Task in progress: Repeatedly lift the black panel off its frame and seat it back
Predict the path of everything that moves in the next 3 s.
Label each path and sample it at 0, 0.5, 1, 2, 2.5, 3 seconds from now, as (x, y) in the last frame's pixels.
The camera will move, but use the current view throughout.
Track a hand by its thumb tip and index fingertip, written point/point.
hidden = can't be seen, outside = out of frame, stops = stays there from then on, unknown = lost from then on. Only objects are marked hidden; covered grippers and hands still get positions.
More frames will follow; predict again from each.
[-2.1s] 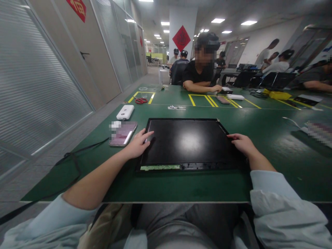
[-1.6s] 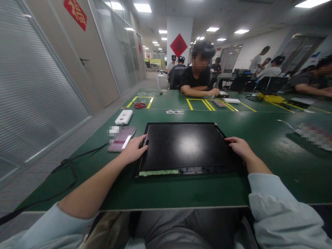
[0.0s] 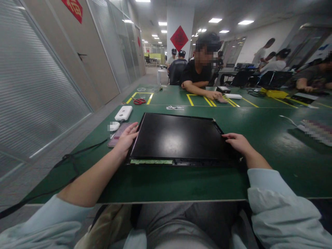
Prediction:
black flat display panel: (180, 136) (182, 135) (183, 137) (184, 137) (185, 133) (187, 130)
left hand: (141, 133)/(138, 123) (145, 132)/(145, 128) unknown
right hand: (226, 141)/(221, 137) (227, 141)/(222, 137) (228, 142)/(223, 137) (228, 139)/(224, 136) (226, 134)/(225, 135) (228, 132)/(229, 129)

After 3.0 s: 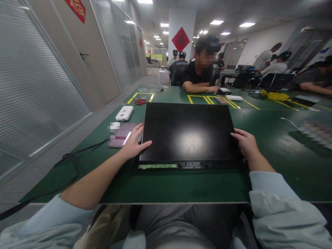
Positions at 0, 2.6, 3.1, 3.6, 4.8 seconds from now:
black flat display panel: (188, 131) hidden (247, 127) hidden (184, 132)
left hand: (152, 141)/(149, 125) (152, 147)/(150, 134) (152, 147)/(150, 134) (152, 145)/(150, 133) (144, 133)/(146, 123)

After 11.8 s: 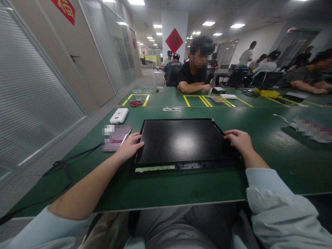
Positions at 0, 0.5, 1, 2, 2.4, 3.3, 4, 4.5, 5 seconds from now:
right hand: (229, 137)/(224, 134) (229, 137)/(224, 134) (227, 139)/(222, 137) (228, 142)/(221, 137) (226, 142)/(219, 138) (225, 141)/(219, 138) (225, 141)/(219, 137) stops

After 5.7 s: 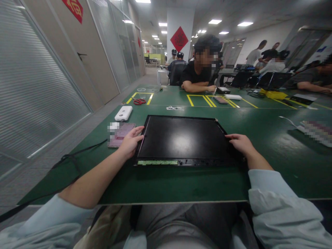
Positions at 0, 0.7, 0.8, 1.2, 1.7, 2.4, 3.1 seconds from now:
black flat display panel: (185, 137) (185, 136) (185, 136) (185, 135) (185, 136) (185, 135) (186, 129)
left hand: (145, 138)/(145, 127) (146, 135)/(143, 126) (146, 135)/(143, 126) (147, 136)/(148, 127) (146, 130)/(151, 129) (150, 135)/(152, 125) (147, 133)/(147, 121)
right hand: (231, 143)/(224, 137) (231, 143)/(225, 137) (231, 143)/(225, 137) (231, 143)/(225, 138) (231, 143)/(225, 138) (228, 139)/(226, 136) (231, 132)/(231, 128)

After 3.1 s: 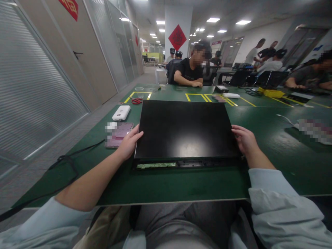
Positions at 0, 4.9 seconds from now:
black flat display panel: (186, 129) (205, 126)
right hand: (231, 131)/(231, 127) (245, 131)/(247, 125)

